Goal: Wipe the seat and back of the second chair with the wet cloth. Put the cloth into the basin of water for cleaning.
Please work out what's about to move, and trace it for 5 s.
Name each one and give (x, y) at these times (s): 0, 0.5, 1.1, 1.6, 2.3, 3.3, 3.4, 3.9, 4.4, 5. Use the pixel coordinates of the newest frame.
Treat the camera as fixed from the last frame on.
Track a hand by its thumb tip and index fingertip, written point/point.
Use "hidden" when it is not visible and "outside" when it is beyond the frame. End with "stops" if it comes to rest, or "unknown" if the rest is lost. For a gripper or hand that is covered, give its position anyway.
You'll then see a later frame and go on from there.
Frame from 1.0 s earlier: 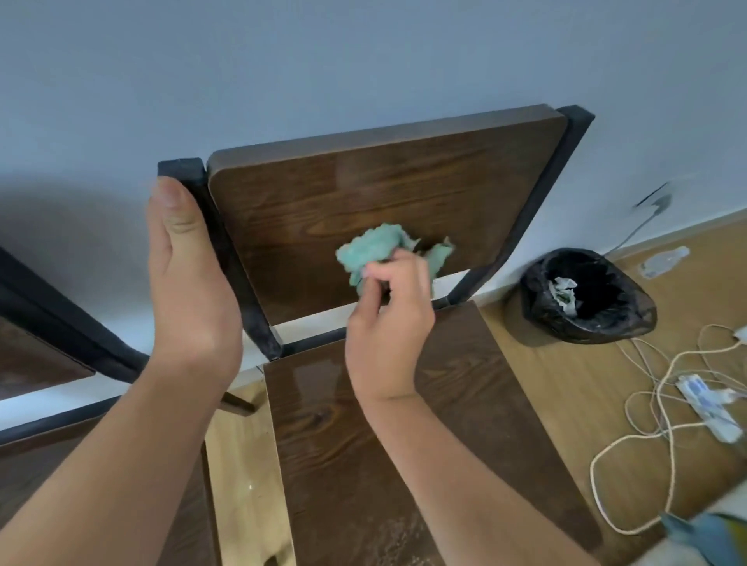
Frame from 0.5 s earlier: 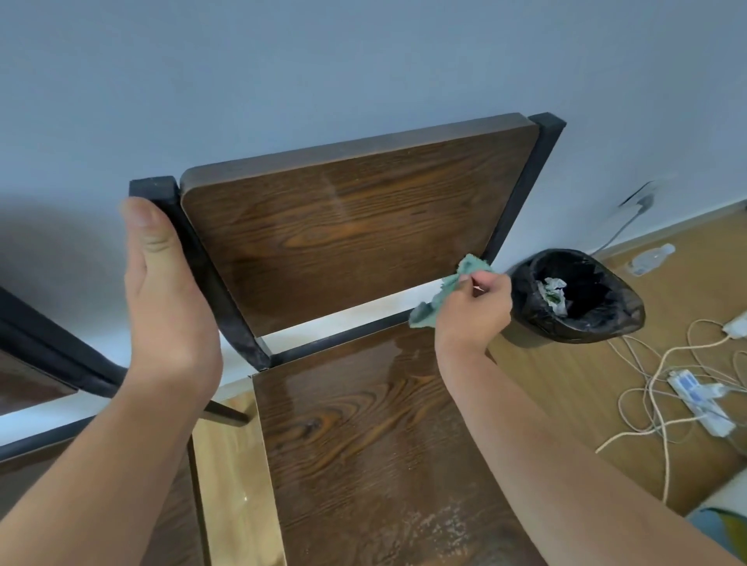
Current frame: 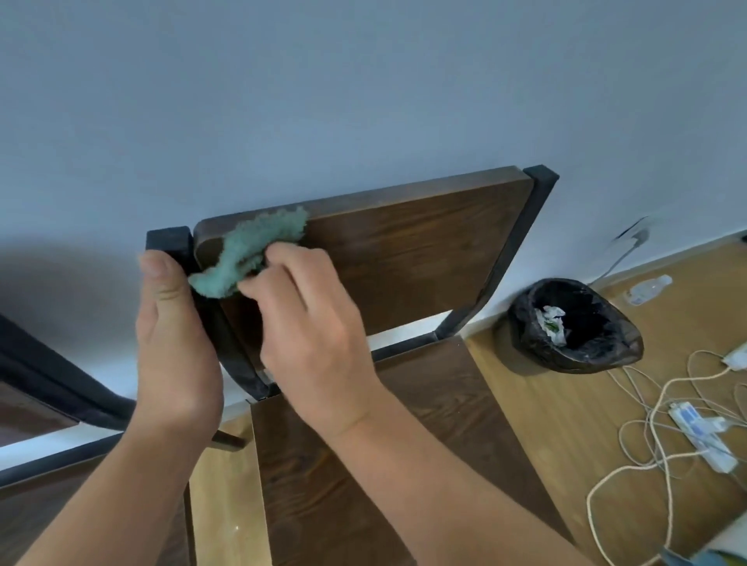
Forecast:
green cleaning cloth: (249, 249) (357, 213) (301, 398) (410, 349) (479, 262) (273, 411) (221, 413) outside outside outside
left hand: (145, 251)/(219, 226) (143, 253)/(227, 247) (151, 253)/(224, 236) (151, 254)/(221, 230) (142, 262)/(218, 224) (148, 240)/(221, 239) (167, 259)/(222, 259) outside outside outside
right hand: (283, 266)/(275, 285) (291, 195)/(279, 190) (312, 360)/(304, 361) (444, 325)/(447, 317) (514, 220)/(525, 241) (290, 346)/(302, 349) (251, 355)/(263, 355) (22, 551)/(19, 525) outside outside

